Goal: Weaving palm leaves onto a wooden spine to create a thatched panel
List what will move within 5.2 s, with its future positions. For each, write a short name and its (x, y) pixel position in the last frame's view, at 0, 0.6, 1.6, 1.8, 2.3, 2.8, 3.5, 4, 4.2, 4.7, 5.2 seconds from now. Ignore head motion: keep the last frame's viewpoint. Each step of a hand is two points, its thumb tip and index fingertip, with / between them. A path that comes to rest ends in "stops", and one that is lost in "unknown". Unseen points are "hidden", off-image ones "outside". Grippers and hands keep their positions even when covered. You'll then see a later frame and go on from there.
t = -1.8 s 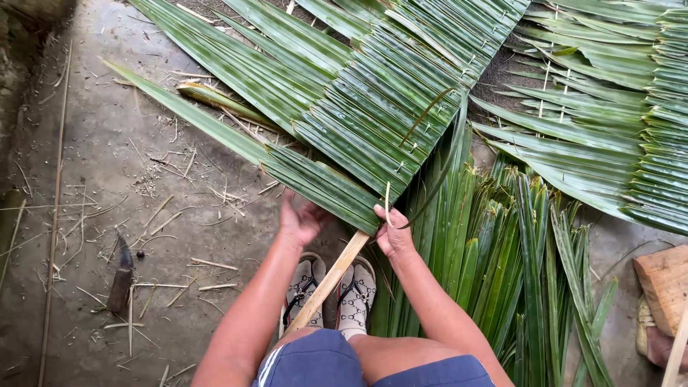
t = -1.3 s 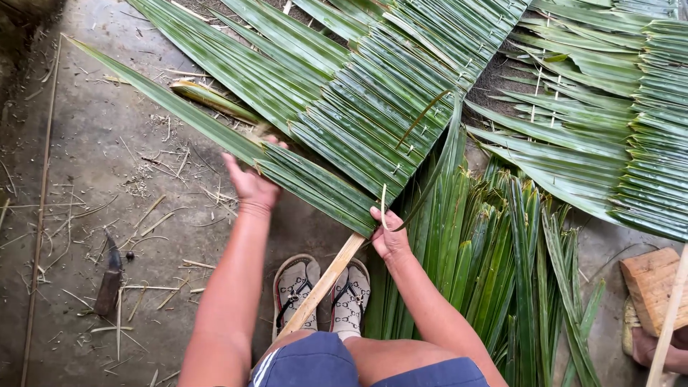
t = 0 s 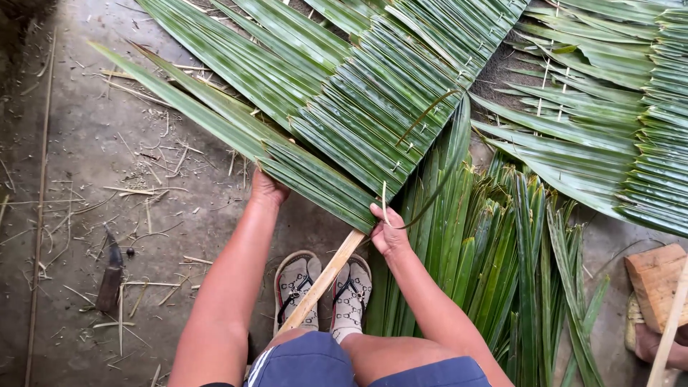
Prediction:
folded palm leaves with pale tips: (277, 157) (272, 160) (274, 163) (265, 177) (263, 174) (271, 172) (274, 152) (283, 146) stops
left hand: (267, 152)/(277, 149) (308, 182)/(313, 178) (304, 162)/(298, 169) (295, 172)/(290, 178) (294, 167)/(291, 174) (297, 158)/(296, 173) (305, 143)/(300, 157) (324, 151)/(308, 165) (331, 154)/(316, 165) (337, 154)/(324, 165) (315, 150)/(302, 153)
right hand: (371, 204)/(375, 204) (369, 206)/(373, 206) (370, 207)/(373, 209) (374, 210)/(372, 212) (377, 210)/(374, 208) (346, 231)/(344, 225) (365, 224)/(359, 225) (382, 192)/(385, 190) (380, 192)/(384, 190) (374, 192)/(381, 186) (373, 192)/(378, 184)

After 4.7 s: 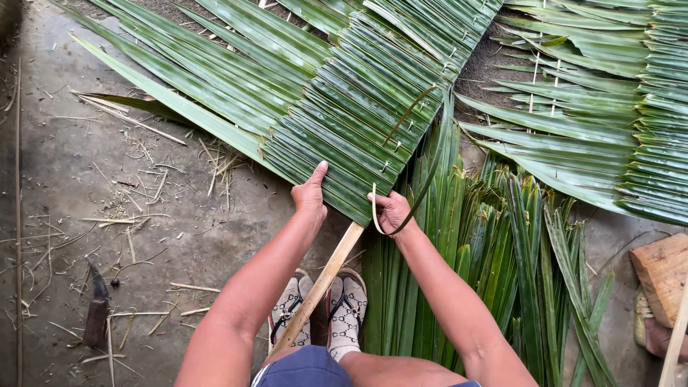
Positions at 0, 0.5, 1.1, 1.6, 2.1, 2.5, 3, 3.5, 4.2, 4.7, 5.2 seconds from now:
thin stitching strip: (434, 168) (434, 168) (434, 168) (434, 168) (442, 165) (494, 222) (456, 263) (391, 271) (337, 279) (313, 286) (282, 267)
left hand: (328, 161)/(316, 173) (305, 158)/(293, 162) (355, 182)/(341, 185) (354, 179)/(338, 189) (354, 182)/(339, 187) (354, 184)/(340, 189) (356, 182)/(341, 188) (354, 182)/(341, 189) (354, 183)/(342, 186) (354, 181)/(342, 186) (346, 172)/(336, 182)
right hand: (370, 196)/(376, 189) (368, 197)/(373, 188) (369, 195)/(374, 187) (369, 195)/(374, 191) (390, 146)/(400, 135) (417, 124)/(419, 123) (381, 195)/(384, 198) (377, 193)/(377, 195) (374, 192)/(375, 194) (375, 192)/(376, 194) (399, 189)/(399, 189)

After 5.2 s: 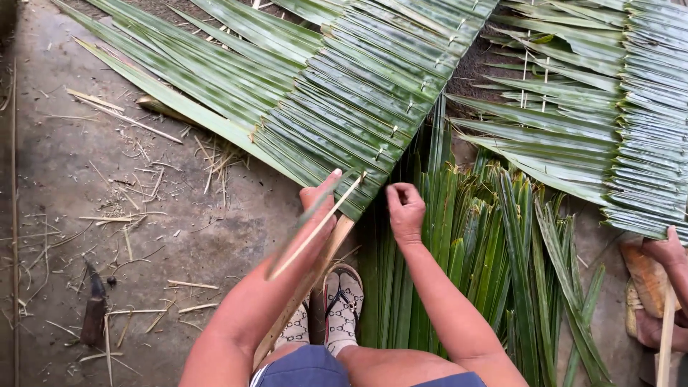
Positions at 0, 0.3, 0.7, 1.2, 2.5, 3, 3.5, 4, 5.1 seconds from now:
thin stitching strip: (275, 269) (275, 269) (258, 232) (275, 247) (306, 260) (374, 259) (390, 246) (409, 260) (409, 180)
left hand: (339, 173)/(328, 184) (342, 170)/(332, 175) (339, 166)/(332, 171) (346, 161)/(341, 178) (347, 170)/(341, 182) (349, 176)/(339, 186) (350, 186)/(337, 190) (345, 179)/(340, 192) (369, 194)/(354, 204)
right hand: (391, 190)/(391, 190) (371, 192)/(369, 186) (363, 219)/(370, 199) (371, 205)/(365, 205) (357, 206)/(359, 203) (361, 200)/(362, 197) (374, 208)/(368, 206) (494, 305)/(493, 318) (376, 158)/(377, 158)

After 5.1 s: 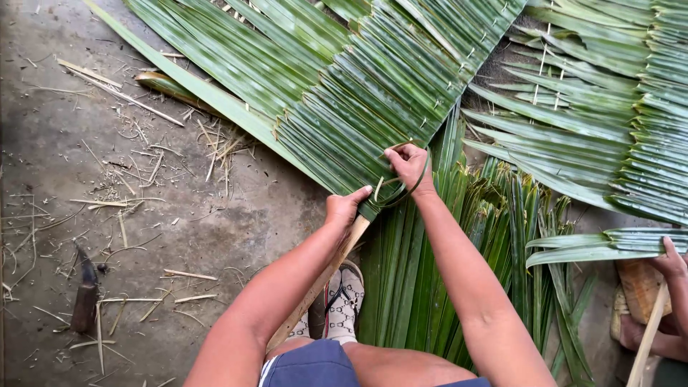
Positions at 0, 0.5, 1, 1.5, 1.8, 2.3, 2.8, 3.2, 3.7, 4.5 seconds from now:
thatched palm panel on wooden spine: (380, 90) (383, 83) (381, 84) (378, 85) (377, 91) (375, 90) (371, 92) (378, 85) (389, 104) (388, 113)
folded palm leaves with pale tips: (282, 144) (290, 134) (290, 132) (286, 133) (286, 134) (284, 132) (280, 130) (286, 135) (288, 146) (298, 147)
thin stitching strip: (419, 177) (405, 175) (420, 154) (401, 129) (410, 131) (330, 145) (314, 147) (330, 185) (414, 123) (414, 123)
left hand: (379, 190)/(362, 199) (379, 181)/(366, 188) (384, 177)/(368, 188) (377, 177)/(364, 190) (375, 178)/(365, 189) (373, 180)/(359, 183) (370, 179)/(356, 181) (364, 179)/(350, 187) (319, 294)/(322, 317) (335, 285)/(327, 276)
right hand: (389, 154)/(389, 154) (378, 190)/(378, 186) (363, 215)/(376, 203) (369, 197)/(368, 199) (366, 209)/(365, 196) (353, 234)/(350, 243) (343, 240)/(345, 255) (335, 276)/(331, 261) (345, 301)/(339, 289) (371, 304)/(378, 280)

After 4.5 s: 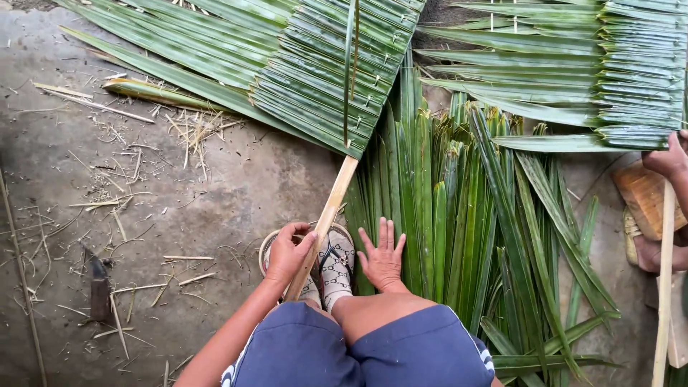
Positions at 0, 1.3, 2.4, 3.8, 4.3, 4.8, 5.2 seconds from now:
thatched palm panel on wooden spine: (335, 59) (329, 61) (330, 56) (328, 72) stops
pair of glossy green palm leaves: hidden (398, 243) (451, 210) (410, 249) (390, 248) (379, 239) (369, 235)
left hand: (315, 235)/(308, 229) (309, 252)/(301, 241) (307, 254)/(300, 241) (378, 220)/(375, 212) (356, 222)/(356, 220) (332, 218)/(333, 215) (337, 215)/(336, 211)
right hand: (360, 253)/(361, 229) (359, 278)/(381, 246) (456, 234)/(463, 225) (438, 271)/(438, 259) (424, 266)/(418, 253) (407, 251)/(408, 242) (390, 249)/(394, 241)

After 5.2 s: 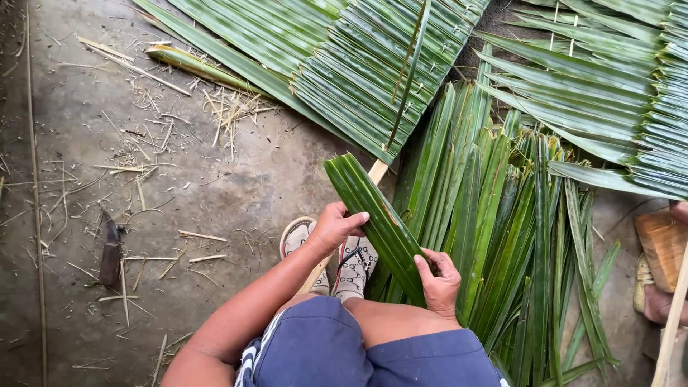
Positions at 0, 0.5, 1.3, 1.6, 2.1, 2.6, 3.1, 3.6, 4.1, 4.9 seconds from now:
pair of glossy green palm leaves: (396, 242) (391, 240) (377, 175) (377, 173) (375, 172) (374, 170) (377, 175) (370, 170) (353, 167) (324, 172)
left hand: (367, 216)/(366, 212) (368, 214)/(364, 214) (318, 139)/(314, 142) (319, 137)/(315, 140) (320, 137)/(315, 141) (335, 147)/(327, 151) (370, 168)/(360, 174) (365, 166)/(356, 172) (361, 169)/(349, 183) (296, 153)/(291, 160)
right hand: (415, 259)/(420, 251) (411, 256)/(417, 250) (392, 174)/(388, 162) (391, 176)/(387, 163) (391, 176)/(386, 164) (389, 176)/(385, 164) (389, 177)/(387, 165) (377, 170)/(381, 175) (373, 167)/(376, 170) (368, 176)/(358, 182)

